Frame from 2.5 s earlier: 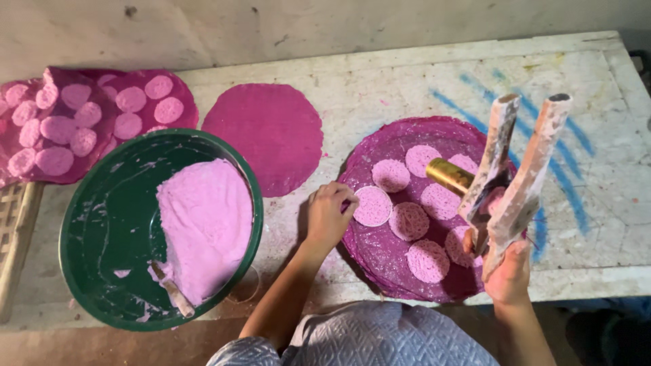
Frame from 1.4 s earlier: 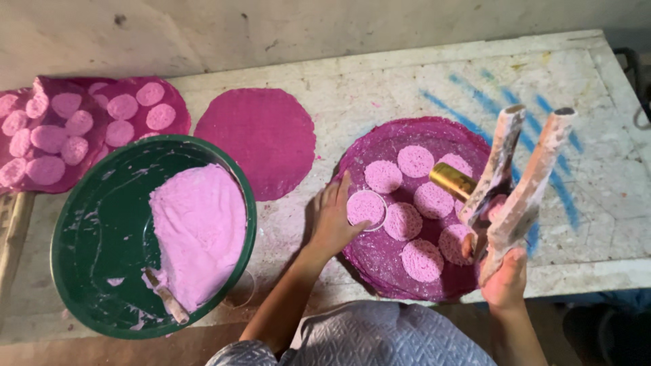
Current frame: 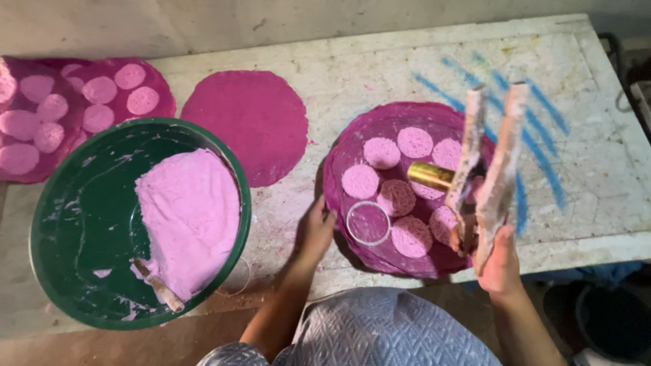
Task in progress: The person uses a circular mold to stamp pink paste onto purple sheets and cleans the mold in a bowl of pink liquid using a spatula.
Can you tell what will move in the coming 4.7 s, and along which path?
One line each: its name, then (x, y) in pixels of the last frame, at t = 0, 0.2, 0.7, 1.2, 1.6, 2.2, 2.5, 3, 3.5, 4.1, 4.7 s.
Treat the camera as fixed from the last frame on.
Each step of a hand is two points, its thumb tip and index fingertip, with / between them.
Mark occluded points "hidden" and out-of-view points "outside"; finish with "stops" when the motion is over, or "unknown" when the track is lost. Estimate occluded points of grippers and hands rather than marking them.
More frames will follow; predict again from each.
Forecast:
wooden dough press with brass nozzle: (478, 185) (439, 184) (373, 182) (346, 179) (342, 164) (358, 151) (237, 288) outside (43, 272) (38, 272) (22, 271)
paste-covered spatula: (159, 285) (159, 285) (159, 285) (159, 285) (159, 285) (159, 285) (159, 285) (159, 285) (159, 285) (129, 223) (177, 266)
left hand: (336, 212)/(329, 192) (331, 180)/(327, 165) (269, 127)/(301, 137) (260, 146)/(280, 157) (259, 127)/(279, 139) (287, 175)/(308, 140) (269, 307)/(296, 263) (159, 355)/(179, 330) (68, 308)/(92, 283) (56, 263)/(25, 255) (44, 262)/(12, 251)
right hand: (513, 231)/(461, 226) (484, 211)/(443, 222) (410, 176)/(414, 213) (375, 177)/(398, 203) (372, 167)/(381, 178) (402, 163)/(407, 165) (309, 324)/(314, 258) outside (82, 198)/(39, 174) (144, 239)/(156, 235) (156, 276)/(172, 268)

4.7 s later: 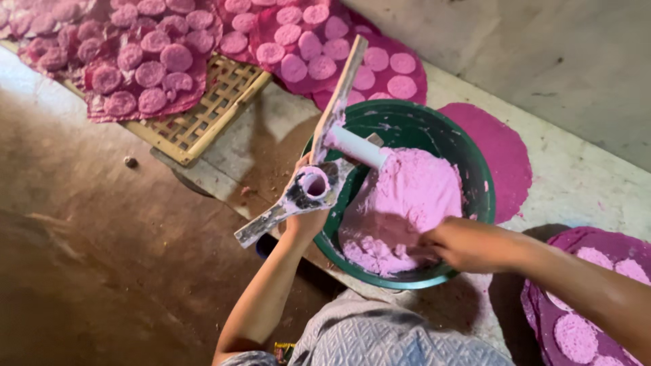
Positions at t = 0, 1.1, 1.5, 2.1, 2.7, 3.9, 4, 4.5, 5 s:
wooden dough press with brass nozzle: (319, 175) (375, 202) (346, 162) (353, 155) (503, 233) outside outside (639, 286) (627, 284)
paste-covered spatula: (419, 251) (403, 215) (410, 159) (401, 189) (438, 227) stops
left hand: (339, 179)/(323, 156) (399, 224)/(400, 184) (361, 167)/(350, 143) (371, 163)/(355, 126) (472, 272)/(487, 248) outside outside (611, 194)/(632, 202) (577, 213)/(584, 225)
right hand: (422, 253)/(421, 252) (433, 239)/(433, 230) (456, 216)/(446, 183) (421, 220)/(418, 200) outside/(618, 166) outside outside outside outside/(650, 342)

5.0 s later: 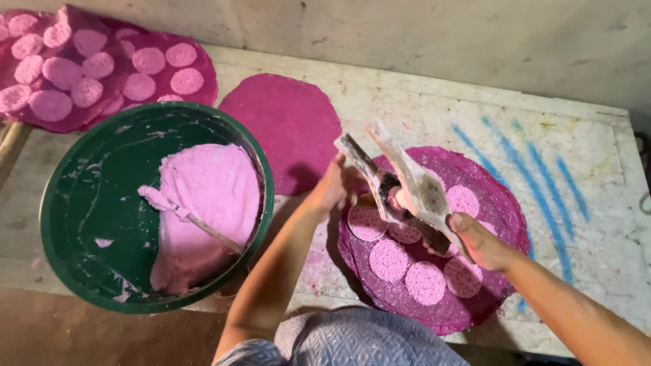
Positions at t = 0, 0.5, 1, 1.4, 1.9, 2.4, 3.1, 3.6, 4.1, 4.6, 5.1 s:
wooden dough press with brass nozzle: (409, 195) (481, 198) (515, 228) (350, 114) (295, 141) (284, 142) stops
white ring mold: (367, 221) (371, 218) (375, 216) (312, 264) (300, 259) (287, 257) (287, 257) (287, 257) (287, 257) (287, 257) (280, 258)
purple mesh sheet with pink rounds: (431, 237) (431, 237) (431, 237) (431, 237) (431, 237) (431, 237) (419, 230) (421, 229) (527, 208) (581, 169) (571, 165)
left hand: (339, 151)/(360, 158) (347, 233)/(357, 203) (379, 243)/(361, 178) (322, 290)/(297, 228) (309, 282)/(288, 231) (344, 256)/(341, 239) (362, 253)/(355, 239) (369, 241)/(359, 221) (485, 186)/(491, 166) (539, 162)/(539, 145) (312, 280)/(294, 262)
right hand: (456, 219)/(429, 237) (514, 250)/(457, 221) (542, 294)/(471, 248) (360, 155)/(368, 149) (312, 172)/(326, 141) (483, 205)/(493, 192) (495, 207)/(495, 203) (503, 196)/(504, 191) (623, 176)/(621, 173) outside (472, 205)/(469, 192)

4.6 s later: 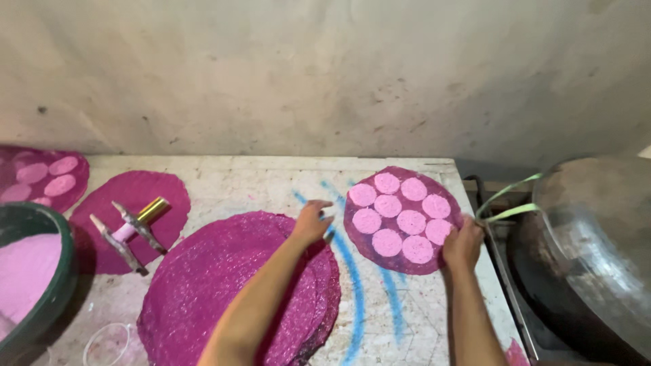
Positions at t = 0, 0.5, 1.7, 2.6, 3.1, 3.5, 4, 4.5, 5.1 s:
wooden dough press with brass nozzle: (127, 231) (127, 231) (176, 253) (140, 293) (150, 280) (160, 291) (158, 280) (189, 264) (245, 268)
white ring mold: (108, 345) (93, 348) (151, 320) (141, 315) (135, 312) (135, 312) (135, 312) (142, 312) (178, 270)
left hand: (331, 218)/(331, 203) outside/(80, 348) (105, 313)/(132, 272) (65, 261)/(74, 265) (81, 244)/(94, 250) (88, 251)/(102, 255) (80, 244)/(98, 247) (152, 333)/(144, 277) (187, 289)/(180, 237)
right hand: (451, 228)/(461, 216) (236, 264)/(233, 253) (186, 277)/(189, 295) (166, 292)/(196, 327) (172, 286)/(198, 301) (190, 292)/(208, 319) (187, 288)/(207, 303) (201, 300)/(201, 303) (258, 303)/(247, 307)

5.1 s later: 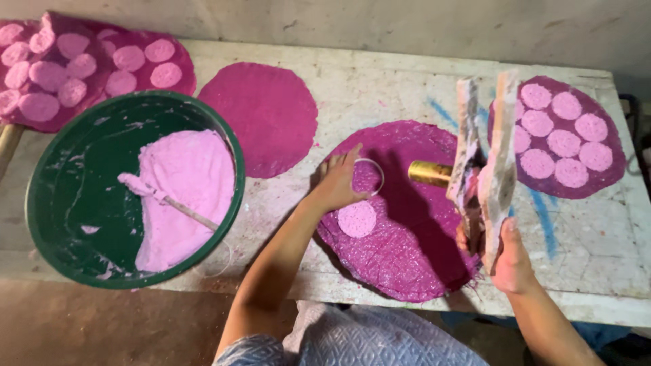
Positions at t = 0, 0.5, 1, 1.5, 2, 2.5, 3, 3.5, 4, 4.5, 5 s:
wooden dough press with brass nozzle: (478, 181) (395, 174) (371, 168) (365, 156) (419, 134) (463, 316) (348, 258) (252, 236) (155, 248) (41, 200) (51, 203)
paste-covered spatula: (168, 200) (168, 200) (168, 200) (168, 200) (168, 200) (168, 200) (168, 200) (168, 200) (168, 200) (170, 189) (178, 210)
left hand: (371, 197)/(357, 143) (328, 116)/(341, 120) (306, 128)/(313, 140) (303, 116)/(309, 129) (372, 155)/(375, 127) (438, 336)/(456, 318) (335, 284)/(349, 267) (236, 281)/(254, 250) (138, 291)/(157, 256) (65, 209)/(42, 190) (68, 205)/(45, 189)
right hand: (517, 218)/(466, 220) (433, 173)/(427, 205) (401, 163)/(420, 191) (391, 158)/(407, 176) (460, 152)/(456, 158) (528, 345)/(509, 302) (510, 265)/(507, 243) (303, 237)/(282, 221) (175, 259)/(99, 270) (185, 208)/(187, 192) (198, 223)/(184, 213)

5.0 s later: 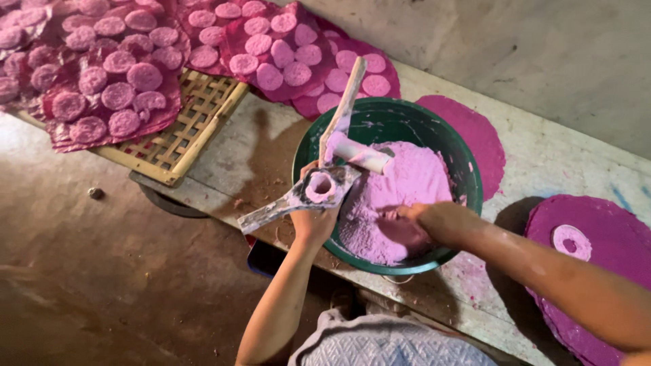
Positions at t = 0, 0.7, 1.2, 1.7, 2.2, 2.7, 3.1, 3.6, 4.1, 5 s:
wooden dough press with brass nozzle: (325, 178) (353, 186) (372, 209) (367, 205) (376, 208) (351, 169) (356, 168) (412, 179) (555, 327) outside
paste-covered spatula: (392, 213) (438, 235) (407, 221) (407, 229) (400, 217) (386, 207) (396, 203) (425, 219) stops
left hand: (340, 184)/(325, 163) (373, 200)/(355, 158) (385, 227)/(385, 193) (378, 213)/(381, 197) (395, 218)/(392, 188) (359, 185)/(352, 148) (369, 179)/(346, 141) (409, 216)/(402, 187) (518, 328)/(519, 308) (649, 200)/outside
right hand: (418, 234)/(398, 218) (503, 258)/(481, 242) (452, 257)/(440, 235) (456, 252)/(441, 231) (432, 239)/(427, 223) (412, 237)/(406, 211) (414, 223)/(410, 205) (495, 208)/(503, 156) outside outside

